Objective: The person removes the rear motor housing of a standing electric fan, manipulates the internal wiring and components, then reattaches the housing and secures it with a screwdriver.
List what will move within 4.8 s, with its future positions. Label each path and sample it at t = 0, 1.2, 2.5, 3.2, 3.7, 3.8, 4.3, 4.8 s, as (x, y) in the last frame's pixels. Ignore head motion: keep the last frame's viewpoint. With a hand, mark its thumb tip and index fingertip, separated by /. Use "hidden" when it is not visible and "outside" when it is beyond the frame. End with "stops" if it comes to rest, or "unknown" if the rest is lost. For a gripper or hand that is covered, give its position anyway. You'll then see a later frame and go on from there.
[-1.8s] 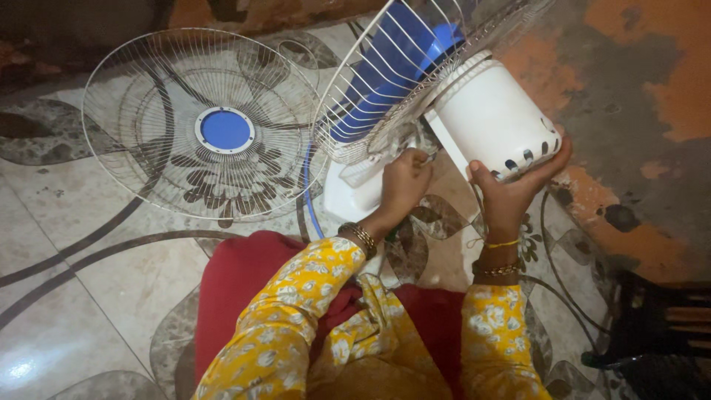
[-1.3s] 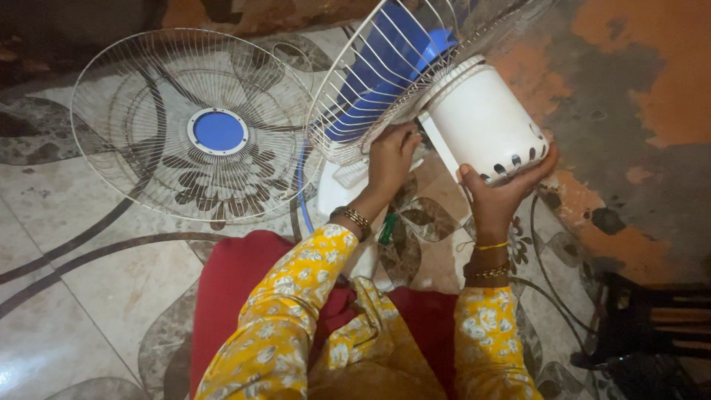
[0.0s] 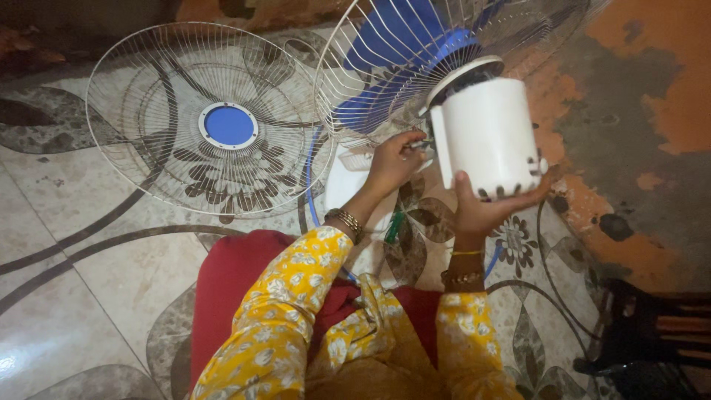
white plastic motor housing: (489, 138) (502, 155) (477, 137) (475, 135) (462, 142) (457, 139) (447, 141) (459, 151)
electric fan with blue blades: (461, 76) (471, 79) (479, 78) (479, 82) (471, 92) (467, 92) (462, 96) (479, 95)
left hand: (424, 156)/(423, 137) (458, 174)/(447, 115) (470, 181)/(446, 162) (477, 182)/(446, 153) (484, 194)/(440, 142) (475, 188)/(429, 146) (459, 181)/(408, 152) (485, 203)/(429, 141)
right hand: (460, 174)/(548, 181) (470, 198)/(568, 186) (488, 178)/(523, 157) (514, 165)/(512, 162) (483, 160)/(482, 146) (481, 158)/(475, 147) (468, 166)/(466, 141) (476, 182)/(457, 150)

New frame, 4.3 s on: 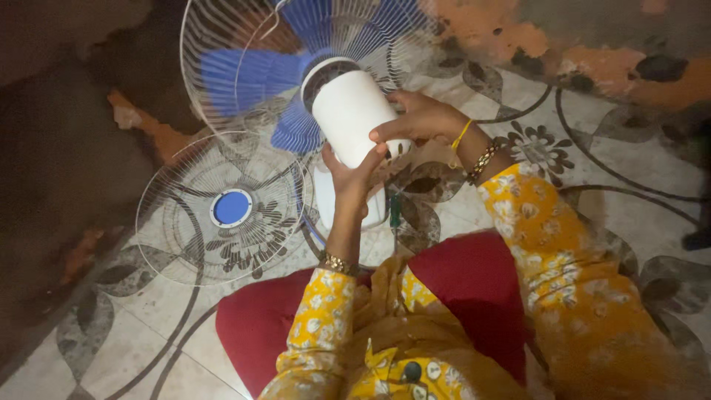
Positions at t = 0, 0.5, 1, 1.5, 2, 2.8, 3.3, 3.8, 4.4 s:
white plastic motor housing: (358, 118) (361, 128) (361, 129) (416, 189) (431, 219) (451, 238) (533, 175) (502, 154) (510, 149)
electric fan with blue blades: (330, 80) (326, 80) (328, 79) (326, 88) (326, 88) (326, 88) (326, 88) (318, 96) (358, 83)
thin motor wire bundle: hidden hidden hidden hidden hidden hidden (357, 138) (359, 150) (372, 129)
left hand: (380, 152)/(338, 143) (400, 167)/(330, 134) (400, 168)/(338, 133) (397, 223)/(362, 201) (409, 246)/(388, 193) (415, 249)/(405, 197) (367, 155)/(346, 129) (359, 160)/(350, 146) (364, 129)/(353, 124)
right hand: (380, 134)/(385, 103) (384, 151)/(377, 118) (375, 157)/(373, 114) (445, 213)/(436, 147) (438, 229)/(444, 183) (498, 228)/(489, 195) (526, 205)/(493, 170) (523, 184)/(474, 158) (532, 179)/(471, 161)

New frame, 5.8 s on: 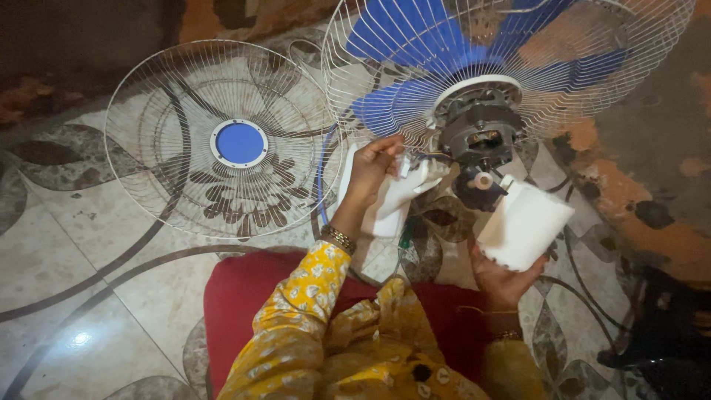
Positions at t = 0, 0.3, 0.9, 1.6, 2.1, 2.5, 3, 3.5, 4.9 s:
white plastic motor housing: (523, 224) (508, 224) (507, 226) (490, 229) (442, 231) (451, 235) (467, 241) stops
thin motor wire bundle: (419, 153) (421, 157) (420, 160) (420, 166) (420, 172) (419, 174) (418, 180) (416, 180) (426, 178)
left hand: (395, 150)/(400, 140) (402, 157)/(408, 151) (398, 160)/(404, 153) (399, 168)/(401, 159) (401, 171)/(404, 167) (400, 174)/(403, 171) (403, 175)/(404, 170) (404, 175)/(403, 170) (412, 179)/(414, 170)
right hand: (544, 249)/(519, 222) (531, 250)/(502, 225) (531, 251)/(502, 226) (513, 250)/(483, 232) (435, 246)/(428, 238) (455, 217)/(436, 209) (418, 186)/(426, 172) (416, 185)/(422, 171) (411, 192)/(422, 186)

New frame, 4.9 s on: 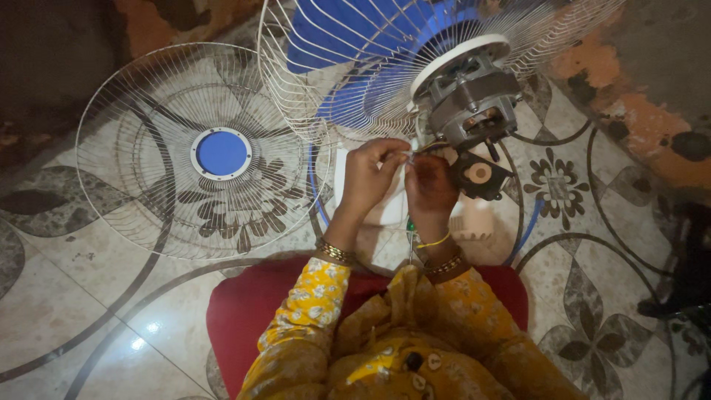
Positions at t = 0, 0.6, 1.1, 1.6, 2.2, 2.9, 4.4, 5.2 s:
right hand: (406, 168)/(418, 159) (418, 164)/(427, 151) (420, 162)/(421, 156) (420, 159)/(420, 153) (419, 160)/(425, 151) (416, 162)/(424, 155) (426, 165)/(431, 156) (436, 154)/(426, 157)

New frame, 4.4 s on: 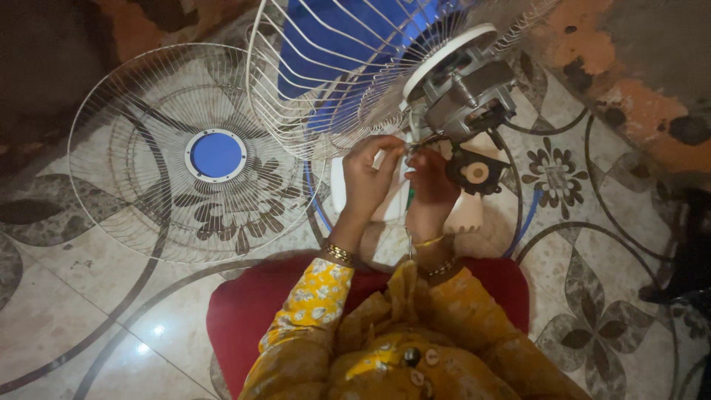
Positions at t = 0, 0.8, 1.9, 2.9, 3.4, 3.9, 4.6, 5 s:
electric fan with blue blades: (452, 67) (450, 67) (432, 67) (427, 58) (418, 61) stops
thin motor wire bundle: (419, 143) (422, 138) (402, 146) (395, 143) (387, 148) (385, 151) (371, 139) (378, 143)
left hand: (399, 150)/(397, 145) (404, 148)/(404, 144) (395, 151)/(402, 149) (406, 147)/(403, 145) (404, 153)/(402, 154) (399, 155)/(398, 153) (364, 142)/(364, 148) (388, 155)/(385, 156)
right hand: (418, 160)/(423, 151) (428, 148)/(419, 152) (401, 142)/(400, 145) (386, 141)/(391, 127) (375, 145)/(380, 135) (378, 147)/(377, 142) (375, 139)/(379, 138) (371, 140)/(376, 137)

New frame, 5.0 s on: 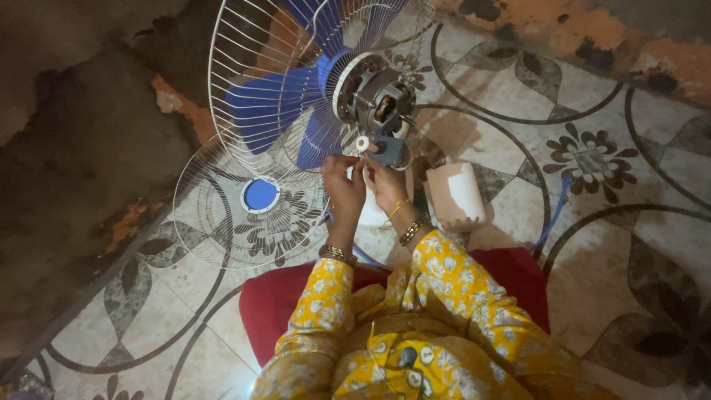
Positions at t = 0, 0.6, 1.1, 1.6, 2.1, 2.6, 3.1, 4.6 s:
left hand: (359, 164)/(357, 165) (354, 159)/(356, 167) (359, 160)/(357, 164) (367, 173)/(361, 175) (330, 222)/(330, 222) (343, 223)/(343, 223) (346, 215)/(341, 220) (350, 174)/(344, 172)
right hand: (368, 157)/(373, 154) (369, 156)/(375, 157) (370, 157)/(375, 158) (377, 157)/(378, 160) (378, 162)/(382, 166) (379, 159)/(381, 165) (378, 158)/(381, 164) (371, 153)/(374, 159)

